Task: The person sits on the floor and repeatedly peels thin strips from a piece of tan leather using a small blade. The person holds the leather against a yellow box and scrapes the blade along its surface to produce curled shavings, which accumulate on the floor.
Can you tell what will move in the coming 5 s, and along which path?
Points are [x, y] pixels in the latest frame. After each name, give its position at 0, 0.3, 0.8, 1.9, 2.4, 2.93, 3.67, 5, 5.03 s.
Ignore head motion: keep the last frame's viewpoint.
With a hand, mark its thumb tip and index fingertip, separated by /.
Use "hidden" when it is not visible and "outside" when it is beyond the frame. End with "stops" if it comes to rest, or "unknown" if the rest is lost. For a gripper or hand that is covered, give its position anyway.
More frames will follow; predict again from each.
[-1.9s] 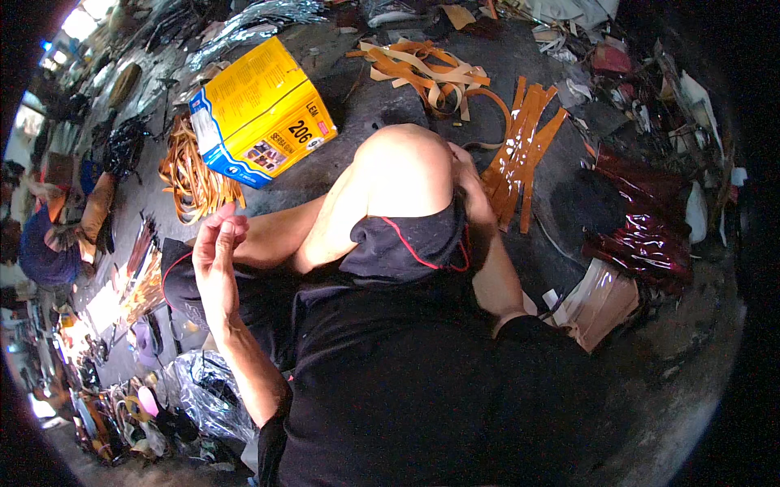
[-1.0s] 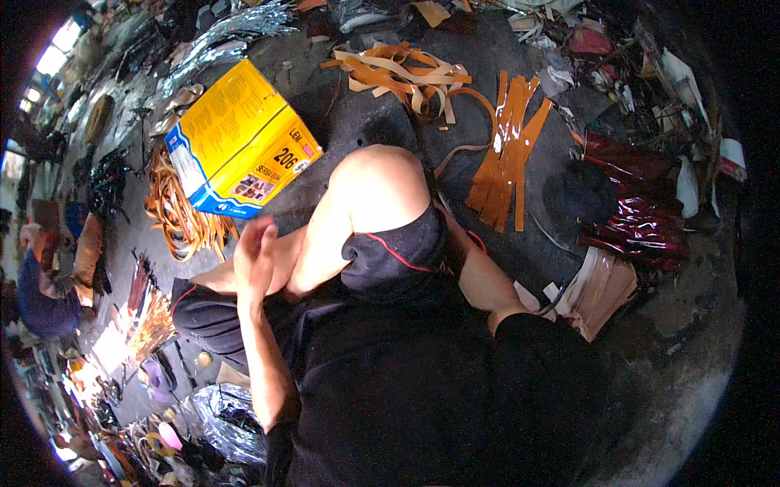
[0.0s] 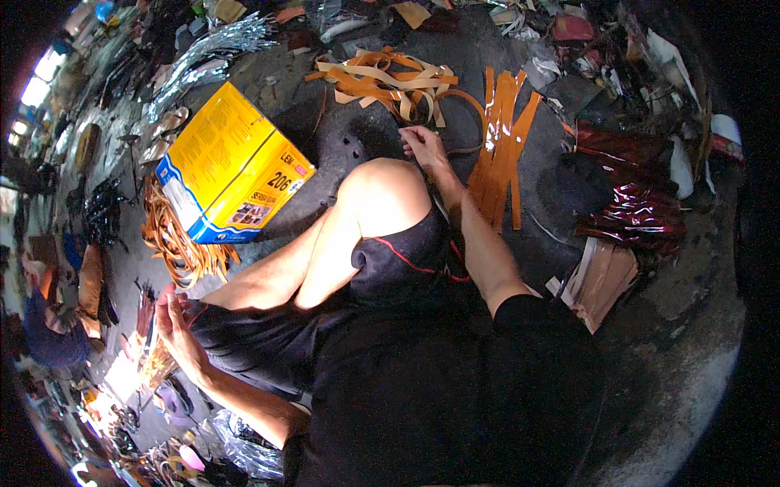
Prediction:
tan leather strip: hidden hidden hidden [417, 99] [389, 71] [294, 151] [236, 211] [243, 133] [241, 133]
left hand: [169, 296]/[173, 286] [166, 297]/[169, 284] [171, 268]/[175, 254] [201, 226]/[207, 217] [248, 176]/[253, 166] [247, 163]/[254, 186] [230, 195]/[236, 202] [181, 222]/[187, 224] [182, 220]/[188, 222]
right hand: [403, 132]/[402, 133] [381, 161]/[382, 159] [364, 224]/[366, 220] [402, 106]/[420, 99] [366, 55]/[372, 58] [317, 151]/[331, 150] [363, 89]/[360, 78] [207, 198]/[205, 187] [202, 203]/[200, 191]

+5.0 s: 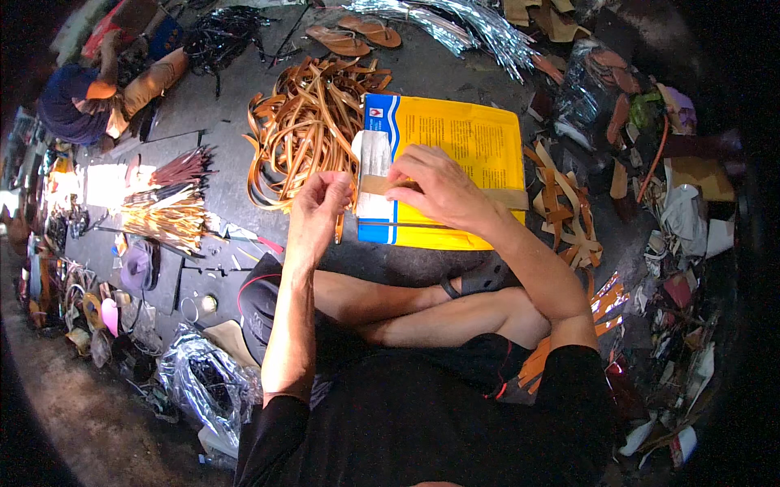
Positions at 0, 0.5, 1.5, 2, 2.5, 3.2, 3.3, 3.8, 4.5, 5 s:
tan leather strip: [502, 197] [491, 192] [475, 189] [472, 188] [466, 187] [363, 174] [362, 176] [350, 169] [339, 170] [322, 172]
left hand: [347, 179]/[346, 181] [359, 171]/[357, 174] [354, 171]/[359, 173] [335, 175]/[339, 177] [296, 182]/[310, 178] [331, 177]/[335, 179] [325, 180]/[328, 181] [283, 172]/[300, 174] [308, 168]/[316, 176] [339, 171]/[342, 175]
right hand: [393, 197]/[402, 183] [382, 169]/[376, 160] [373, 182]/[374, 172] stops

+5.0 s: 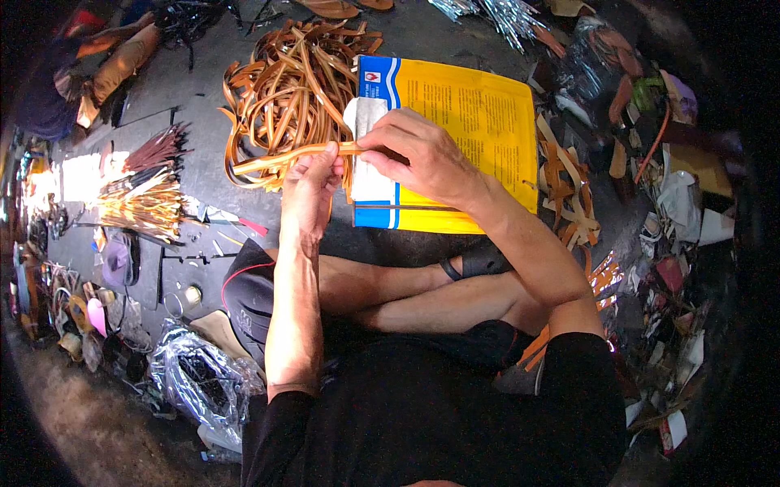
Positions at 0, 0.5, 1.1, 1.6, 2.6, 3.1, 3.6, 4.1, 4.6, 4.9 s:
tan leather strip: [311, 150] [295, 154] [284, 127] hidden hidden hidden hidden hidden hidden hidden
tan leather strip: hidden hidden [561, 259] [553, 251] [511, 233] [502, 189] [515, 187] [499, 183] [495, 182] [492, 181]
left hand: [330, 147]/[334, 151] [312, 151]/[314, 156] [232, 102]/[245, 92] [257, 169]/[260, 153] [378, 154]/[379, 144] [370, 149]/[369, 150] [351, 152]/[349, 155] [346, 146]/[349, 154] [346, 153]/[351, 161] [326, 154]/[332, 158]
right hand: [372, 158]/[375, 149] [372, 158]/[375, 148] [406, 191]/[400, 160] [558, 230]/[561, 227] [513, 251]/[509, 241] [561, 180]/[569, 169] [377, 155]/[373, 141] [370, 171]/[372, 158] [376, 167]/[370, 151] [379, 166]/[375, 155]

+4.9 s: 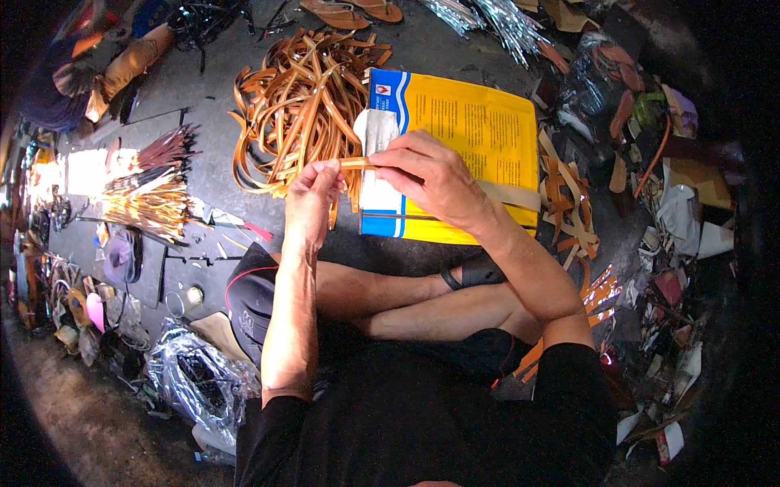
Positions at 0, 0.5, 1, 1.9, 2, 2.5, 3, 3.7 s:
tan leather strip: [494, 192] [481, 186] [362, 159] [352, 160] [354, 158] [339, 163] [317, 164] [300, 160]
left hand: [334, 161]/[339, 166] [294, 161]/[303, 163] [350, 158]/[355, 164] [284, 152]/[302, 161] [299, 147]/[330, 161] [305, 155]/[312, 169] [341, 157]/[345, 167] [309, 158]/[312, 162]

